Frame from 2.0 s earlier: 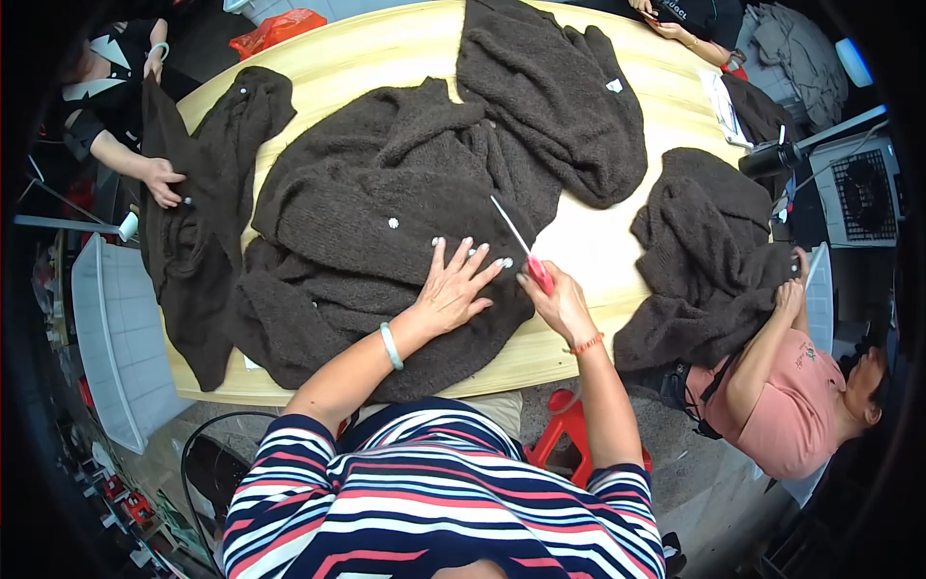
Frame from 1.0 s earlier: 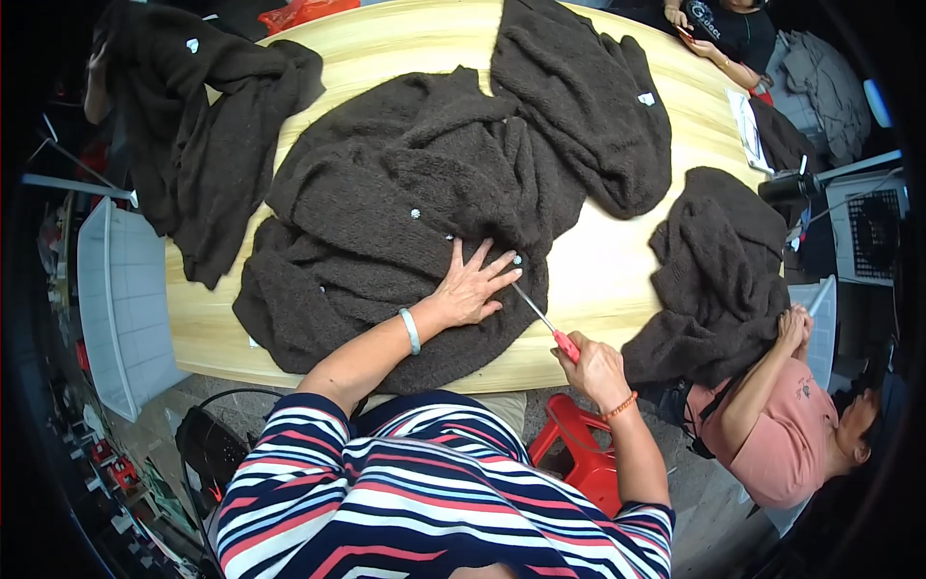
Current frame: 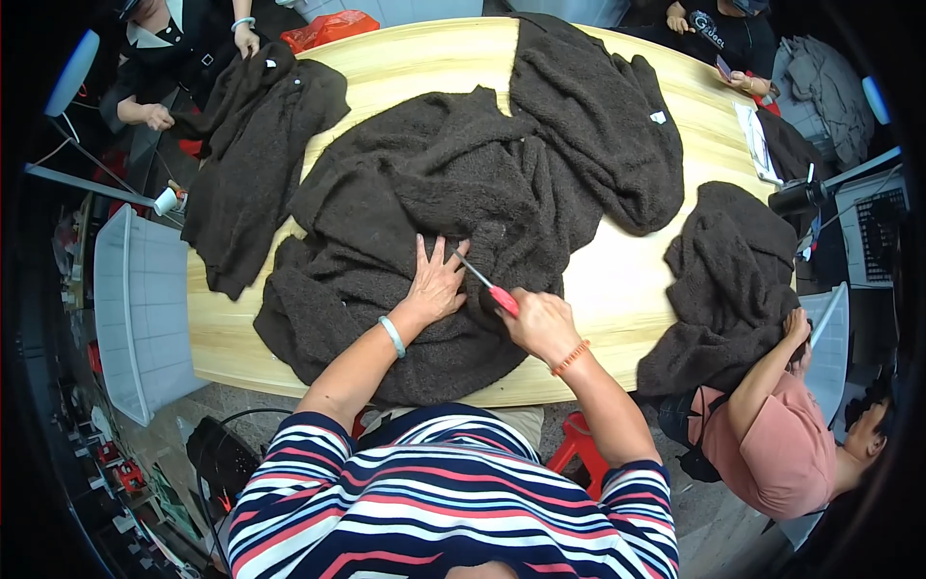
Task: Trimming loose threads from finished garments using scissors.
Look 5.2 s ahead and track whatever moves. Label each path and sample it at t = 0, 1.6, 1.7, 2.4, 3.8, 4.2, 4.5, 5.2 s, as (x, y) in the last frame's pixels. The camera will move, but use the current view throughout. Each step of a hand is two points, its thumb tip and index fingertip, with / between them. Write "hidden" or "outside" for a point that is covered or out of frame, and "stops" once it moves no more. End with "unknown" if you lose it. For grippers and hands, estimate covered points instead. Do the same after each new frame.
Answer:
red-handled tool with long metal tip: (492, 289) (522, 265) (534, 263) (548, 344) (557, 360) (537, 353) (558, 383) (573, 382)
dark brown knit cardigan: (441, 203) (470, 218) (472, 219) (467, 222) (474, 218) (472, 222) (469, 223) (457, 208)
left hand: (461, 299)/(463, 266) (525, 370)/(543, 330) (525, 375)/(545, 335) (511, 327)/(510, 302) (475, 302)/(484, 264) (485, 326)/(499, 284) (490, 332)/(515, 309) (529, 279)/(525, 259)
right hand: (503, 309)/(518, 309) (521, 292)/(530, 283) (534, 286)/(544, 278) (552, 358)/(563, 354) (561, 376)/(570, 375) (550, 371)/(558, 367) (568, 400)/(576, 396) (574, 399)/(580, 392)

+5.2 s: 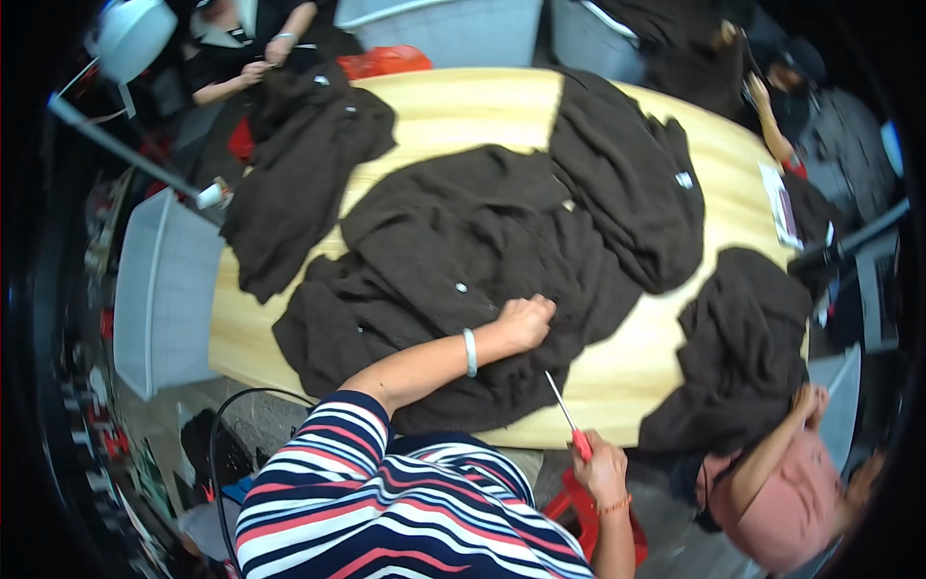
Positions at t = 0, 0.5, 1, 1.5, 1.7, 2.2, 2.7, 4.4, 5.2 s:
red-handled tool with long metal tip: (574, 430) (568, 414) (514, 401) (716, 320) (833, 321) (655, 429) (603, 367) (594, 392) (582, 388)
dark brown knit cardigan: (485, 253) (493, 242) (371, 216) (784, 260) (859, 258) (746, 328) stops
dark brown knit cardigan: (632, 177) (632, 177) (632, 177) (632, 177) (632, 177) (632, 177) (645, 172) (504, 278) (475, 271)
left hand: (545, 328)/(543, 308) (392, 204)/(379, 188) (217, 99)/(257, 67) unknown
right hand: (573, 446)/(580, 440) (564, 429)/(571, 421) (529, 422)/(535, 413) (714, 328)/(720, 323) (814, 330)/(825, 328) (646, 440)/(656, 427) (600, 377)/(611, 368) (588, 422)/(593, 411) (588, 420)/(589, 403)

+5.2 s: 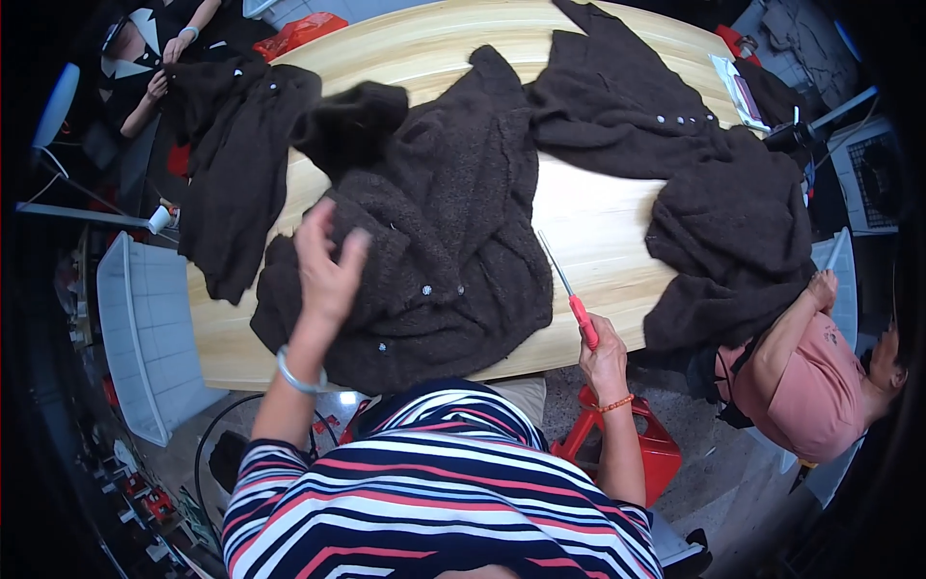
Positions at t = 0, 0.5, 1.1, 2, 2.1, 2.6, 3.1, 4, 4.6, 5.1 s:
red-handled tool with long metal tip: (573, 298) (520, 300) (512, 318) (461, 318) (455, 324) (471, 318) (490, 327) (464, 333) (420, 353) (417, 352)
dark brown knit cardigan: (427, 195) (391, 208) (329, 221) (326, 237) (326, 238) (339, 228) (350, 225) (336, 232) (350, 231) (347, 234)
left hand: (357, 233)/(326, 199) (316, 324)/(310, 317) (424, 304)/(434, 275) (428, 299)/(444, 280) (427, 302)/(445, 280) (428, 306)/(441, 290) (398, 305)/(389, 282) (373, 326)/(362, 303) (354, 324)/(356, 319) (323, 330)/(310, 326)
right hand: (588, 331)/(584, 313) (552, 327)/(542, 308) (550, 344)/(542, 328) (499, 339)/(508, 332) (496, 342)/(506, 337) (510, 338)/(520, 333) (529, 339)/(527, 335) (509, 341)/(505, 334) (464, 361)/(466, 351) (466, 357)/(457, 346)

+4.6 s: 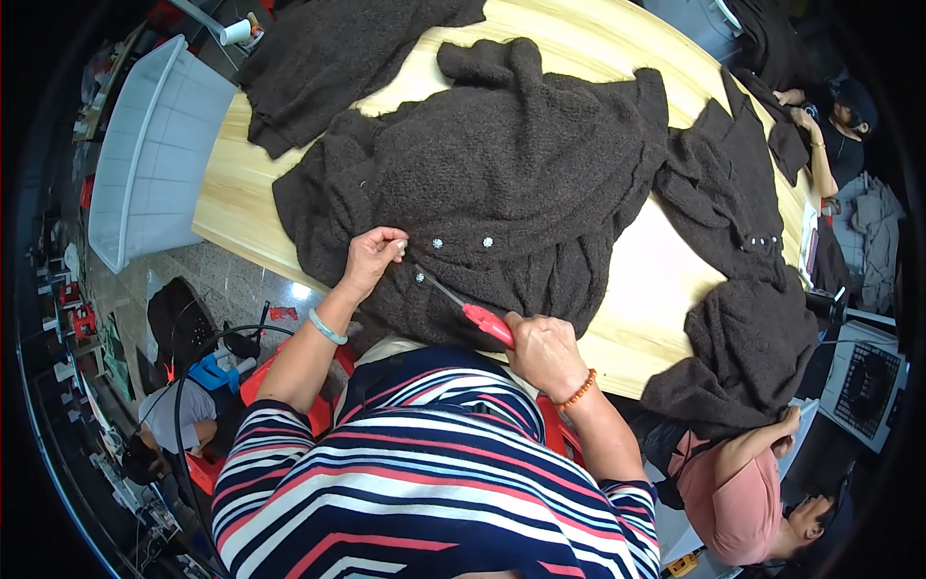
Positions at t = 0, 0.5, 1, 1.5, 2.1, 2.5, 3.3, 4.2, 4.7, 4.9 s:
red-handled tool with long metal tip: (469, 310) (466, 307) (518, 278) (576, 268) (549, 204) (658, 185) (647, 214) (700, 225) (671, 227) (639, 267)
dark brown knit cardigan: (506, 162) (495, 161) (509, 151) (518, 143) (542, 139) (502, 217) (538, 196) (566, 197) (541, 180) (538, 178)
left hand: (400, 242)/(404, 238) (367, 232)/(355, 222) (360, 157)/(362, 155) (392, 177)/(375, 154) (452, 170)/(503, 120) (436, 413)/(558, 202) (434, 245)/(454, 205) (416, 202)/(418, 196) (547, 267)/(574, 237) (528, 261)/(562, 230)
right hand: (509, 339)/(515, 330) (513, 336)/(510, 321) (551, 318)/(549, 302) (587, 306)/(591, 294) (512, 258)/(557, 229) (641, 235)/(639, 219) (607, 272)/(642, 247) (673, 268)/(686, 253) (661, 257)/(676, 259) (642, 299)/(651, 281)

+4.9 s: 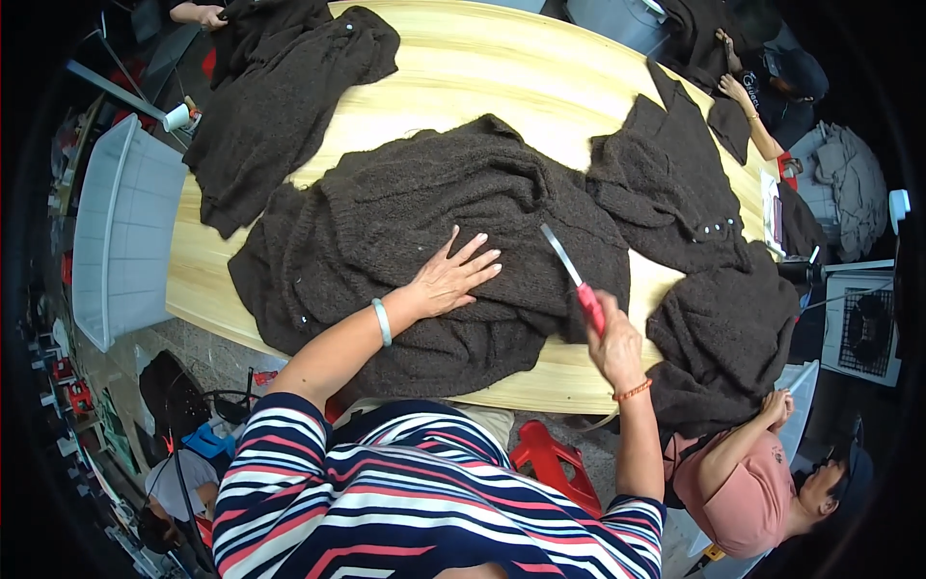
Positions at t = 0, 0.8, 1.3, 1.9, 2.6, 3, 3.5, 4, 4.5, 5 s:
red-handled tool with long metal tip: (583, 289) (510, 310) (510, 310) (502, 313) (483, 314) (493, 317) (444, 348) (475, 341) (523, 345) (498, 354)
left hand: (474, 302)/(501, 267) (462, 278)/(481, 255) (419, 226)/(439, 188) (419, 228)/(424, 198) (418, 237)/(416, 242) (388, 266)/(388, 240) (378, 250)/(381, 259) (412, 268)/(402, 261) (469, 247)/(465, 250) (375, 285)/(374, 263)
right hand: (591, 321)/(598, 301) (533, 339)/(535, 323) (532, 339)/(532, 321) (527, 342)/(526, 323) (506, 348)/(509, 336) (519, 351)/(520, 333) (482, 375)/(485, 362) (504, 375)/(506, 358) (533, 376)/(542, 370) (520, 383)/(524, 372)

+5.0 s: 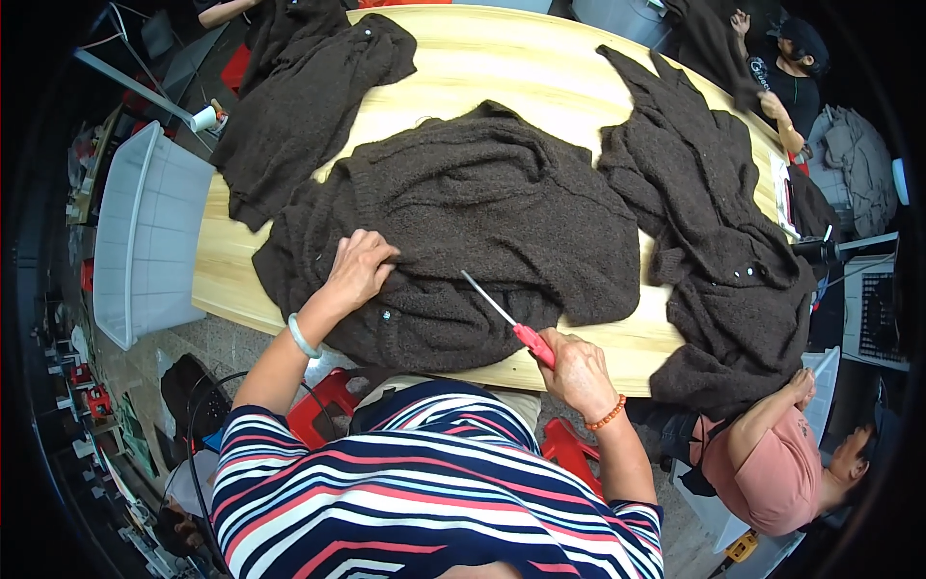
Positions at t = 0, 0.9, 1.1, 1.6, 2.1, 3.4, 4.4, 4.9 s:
red-handled tool with long metal tip: (519, 329) (498, 330) (502, 322) (539, 308) (529, 294) (519, 308) (559, 307) (598, 332)
dark brown knit cardigan: (485, 210) (468, 213) (470, 209) (360, 101) (175, 157) (299, 91) (264, 121) (264, 121)
left hand: (399, 269)/(397, 248) (361, 249)/(363, 236) (342, 248)/(341, 241) unknown
right hand: (543, 357)/(546, 346) (525, 358)/(528, 348) (531, 351)/(530, 339) (557, 337)/(560, 328) (548, 324)/(552, 317) (532, 336)/(535, 324) (557, 336)/(564, 325) (592, 358)/(601, 341)

